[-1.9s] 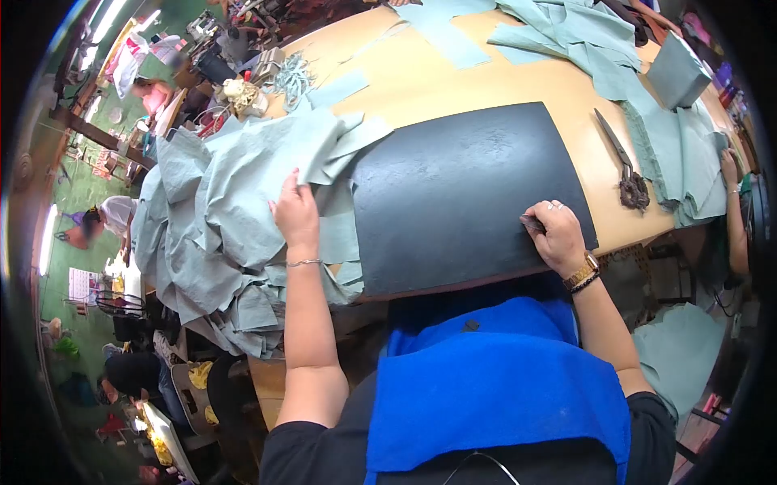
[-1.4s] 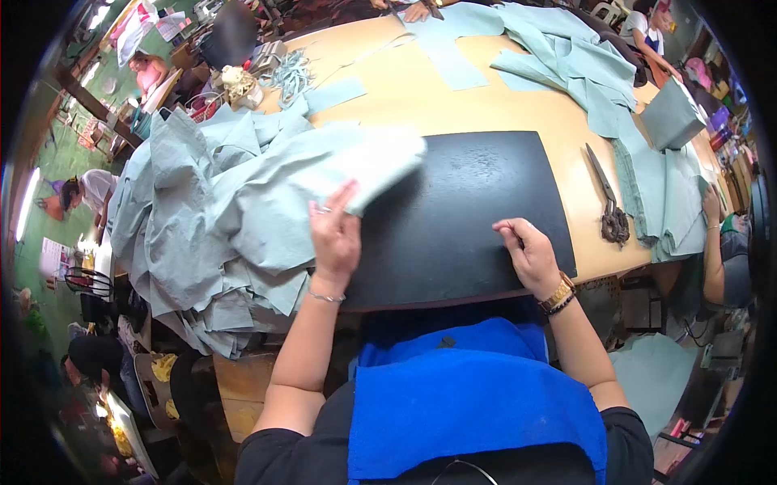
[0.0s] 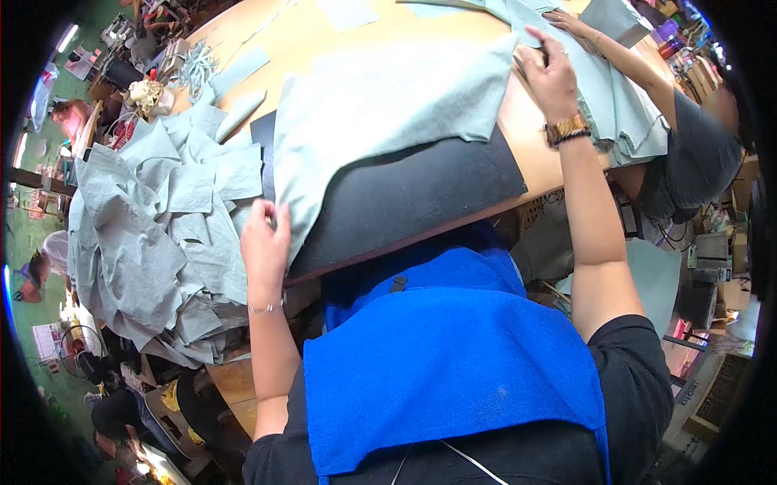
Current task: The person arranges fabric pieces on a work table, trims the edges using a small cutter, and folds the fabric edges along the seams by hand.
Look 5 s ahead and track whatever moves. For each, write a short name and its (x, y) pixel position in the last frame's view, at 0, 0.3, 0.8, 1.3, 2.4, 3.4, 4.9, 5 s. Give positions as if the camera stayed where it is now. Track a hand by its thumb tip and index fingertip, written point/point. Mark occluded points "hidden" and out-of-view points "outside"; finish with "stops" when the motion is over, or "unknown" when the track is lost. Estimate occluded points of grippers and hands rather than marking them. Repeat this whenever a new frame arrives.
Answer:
small black thread snips: (520, 63) (504, 116) (492, 72) hidden (386, 179) (431, 149) (495, 172) (500, 167)
pale green fabric piece with curved cutout: (376, 103) (384, 119) (374, 95) (380, 100) (372, 102) (397, 109) (422, 101) (429, 102)
left hand: (287, 210)/(276, 211) (311, 227)/(300, 208) (304, 161)/(314, 150) (345, 176)/(346, 170) (317, 181)/(317, 165) (314, 179)/(311, 165) (358, 143)/(359, 101) (398, 143)/(399, 108)
right hand: (521, 48)/(529, 28) (481, 124)/(494, 101) (490, 83)/(485, 58) (450, 125)/(440, 114) (377, 163)/(366, 188) (429, 149)/(411, 161) (491, 139)/(470, 149) (497, 134)/(476, 143)

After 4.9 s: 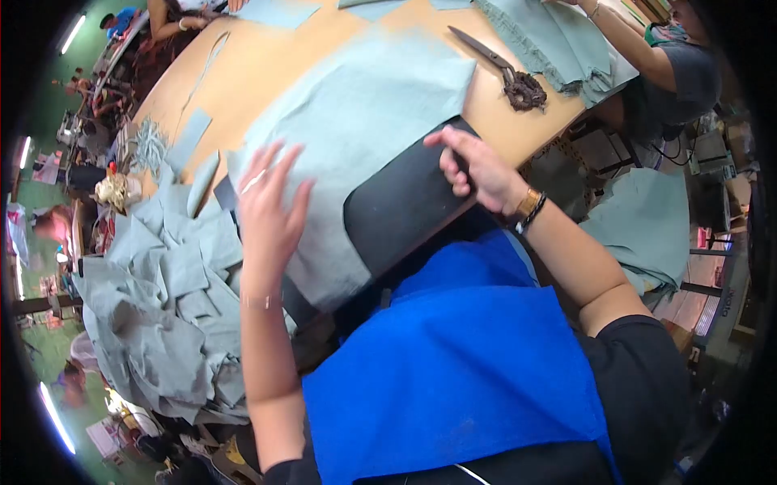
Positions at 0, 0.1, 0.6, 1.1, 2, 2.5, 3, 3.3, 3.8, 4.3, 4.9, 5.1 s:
small black thread snips: (461, 164) (464, 157) (460, 154) (372, 166) (371, 155) (371, 146) (367, 149) (368, 150) (448, 96) (465, 53) stops
pale green fabric piece with curved cutout: (352, 127) (365, 119) (272, 187) (244, 184) (242, 171) (246, 169) (245, 168) (245, 169) (273, 157) (297, 178) (339, 239) (351, 215)
left hand: (311, 187)/(296, 146) (353, 167)/(343, 130) (294, 252)/(269, 226) (307, 171)/(302, 171) (309, 172)/(307, 174) (309, 172)/(306, 174) (310, 172)/(306, 173) (309, 172)/(306, 173) (306, 239)/(295, 191) (321, 170)/(277, 130) (386, 192)/(362, 155) (397, 170)/(367, 149)
right hand: (446, 131)/(429, 148) (450, 124)/(433, 139) (441, 113)/(420, 133) (352, 147)/(340, 172) (359, 138)/(349, 161) (360, 131)/(349, 152) (355, 135)/(348, 156) (355, 137)/(349, 159) (433, 69)/(418, 82) (399, 174)/(401, 134) (437, 27)/(413, 9) (397, 100)/(378, 87)

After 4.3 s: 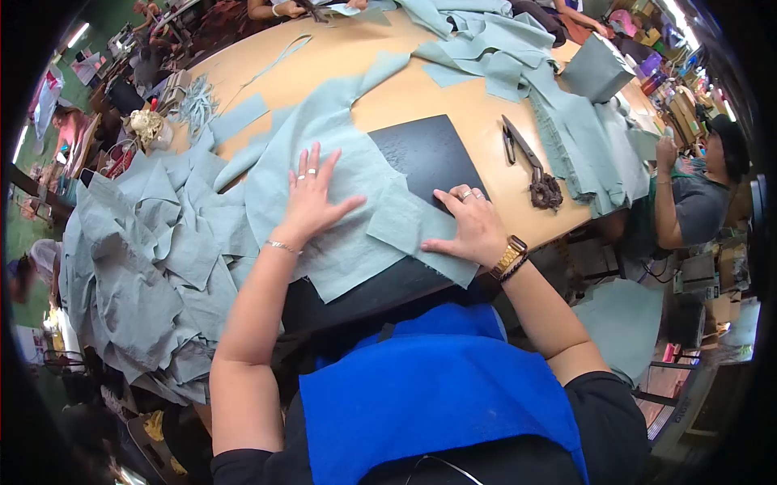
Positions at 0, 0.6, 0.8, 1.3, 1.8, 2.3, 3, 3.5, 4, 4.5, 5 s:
pale green fabric piece with curved cutout: (340, 200) (362, 267) (374, 251) (375, 254) (362, 257) (350, 254) (350, 253) (414, 251) (420, 240) (417, 251) (411, 250)
left hand: (362, 202)/(336, 150) (412, 241)/(402, 203) (426, 226)/(407, 200) (386, 202)/(394, 199) (380, 207)/(394, 203) (351, 192)/(361, 189) (347, 181)/(350, 171) (377, 258)/(362, 209) (369, 218)/(366, 200) (359, 228)/(361, 220) (340, 254)/(342, 243)
right hand: (430, 231)/(441, 197) (504, 120)/(493, 99) (451, 169)/(441, 153) (435, 196)/(430, 195) (431, 211)/(413, 196) (418, 218)/(402, 199) (416, 217)/(404, 202) (450, 131)/(446, 115) (406, 189)/(390, 177) (392, 233)/(381, 197) (376, 242)/(366, 206)

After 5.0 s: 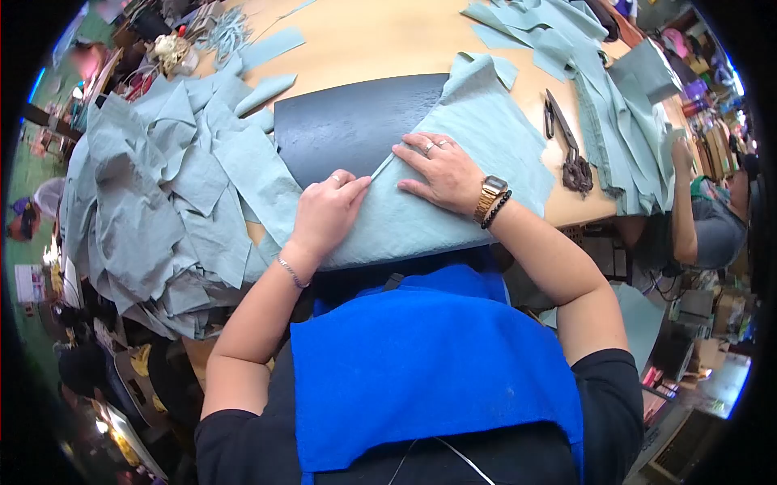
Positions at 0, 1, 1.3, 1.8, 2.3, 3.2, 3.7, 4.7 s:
pale green fabric piece with curved cutout: (437, 200) (422, 190) (424, 188) (429, 188) (428, 190) (427, 193) (423, 193) (408, 189)
left hand: (362, 192)/(365, 181) (312, 209)/(306, 206) (333, 208)/(326, 202) (342, 209)/(342, 198) (335, 210)/(335, 204) (330, 216)/(337, 210) (314, 218)/(323, 211) (313, 291)/(311, 285)
right hand: (402, 186)/(397, 146) (388, 213)/(380, 173) (386, 218)/(371, 197) (387, 198)/(379, 174) (387, 198)/(378, 174) (392, 202)/(363, 190) (378, 216)/(354, 197) (375, 271)/(360, 255)

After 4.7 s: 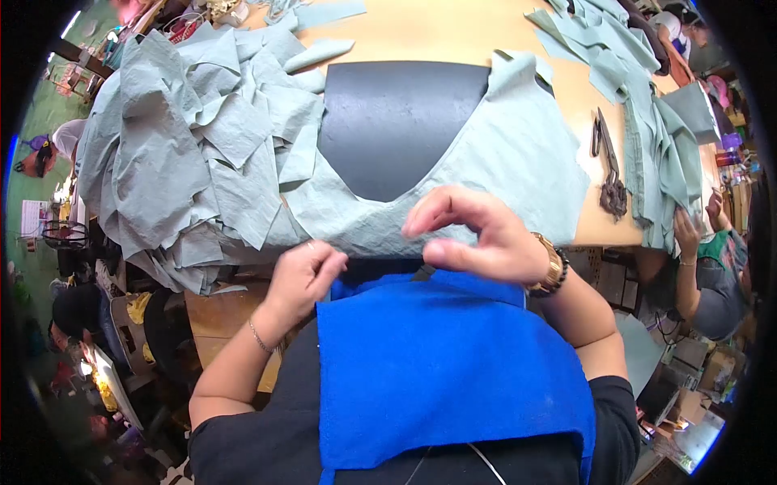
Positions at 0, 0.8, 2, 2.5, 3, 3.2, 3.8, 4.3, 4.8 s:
pale green fabric piece with curved cutout: (480, 176) (264, 256) (210, 354) (199, 363) (216, 350) (216, 346) (211, 334) stops
pale green fabric piece with curved cutout: (152, 133) (152, 133) (152, 133) (152, 133) (152, 133) (152, 133) (152, 133) (147, 151) (467, 140)
left hand: (342, 265)/(339, 258) (140, 285)/(152, 256) (193, 313)/(194, 313) (179, 278)/(162, 299) (254, 321)/(249, 326) (241, 305)/(241, 307) (129, 246)/(115, 249) (178, 55)/(172, 46) (451, 235)/(459, 187)
right hand: (430, 254)/(415, 235) (558, 340)/(363, 295) (475, 153)/(472, 152) (481, 150)/(478, 148) (478, 151)/(475, 146) (477, 151)/(474, 147) (476, 152)/(476, 149) (478, 153)/(479, 149) (545, 157)/(553, 137)

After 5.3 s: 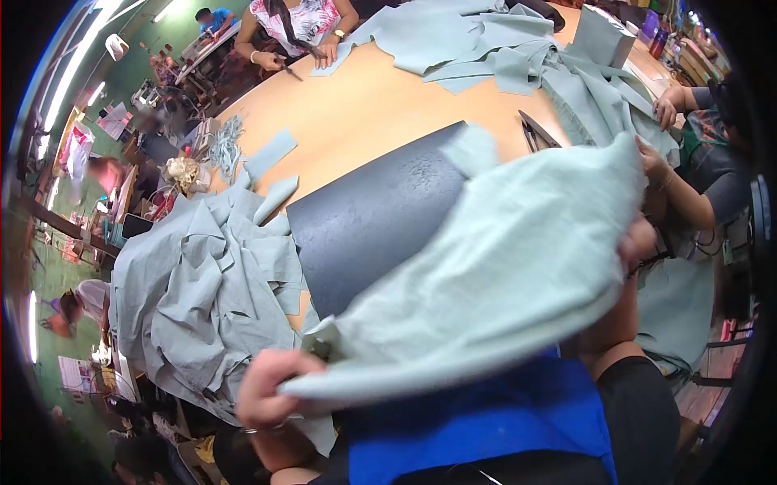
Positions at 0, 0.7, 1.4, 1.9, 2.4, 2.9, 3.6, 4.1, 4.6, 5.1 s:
small black thread snips: (529, 136) (529, 136) (529, 136) (529, 136) (529, 136) (529, 136) (524, 163) (505, 169) (394, 252) (396, 253)
pale green fabric piece with curved cutout: (498, 273) (404, 202) (396, 166) (391, 157) (398, 156) (383, 182) stops
left hand: (310, 386)/(317, 369) (382, 283)/(354, 241) (408, 225)/(389, 190) (388, 191)/(376, 167) (387, 191)/(374, 165) (349, 285)/(319, 285) (349, 268)/(348, 257) (347, 270)/(349, 262) (339, 273)/(337, 261) (338, 273)/(335, 258)
right hand: (594, 204)/(561, 178) (436, 226)/(434, 198) (439, 200)/(438, 170) (414, 195)/(409, 181) (440, 191)/(435, 186) (525, 140)/(526, 128) (516, 153)/(533, 141) (495, 146)/(483, 142) (390, 238)/(386, 265) (389, 240)/(390, 263)

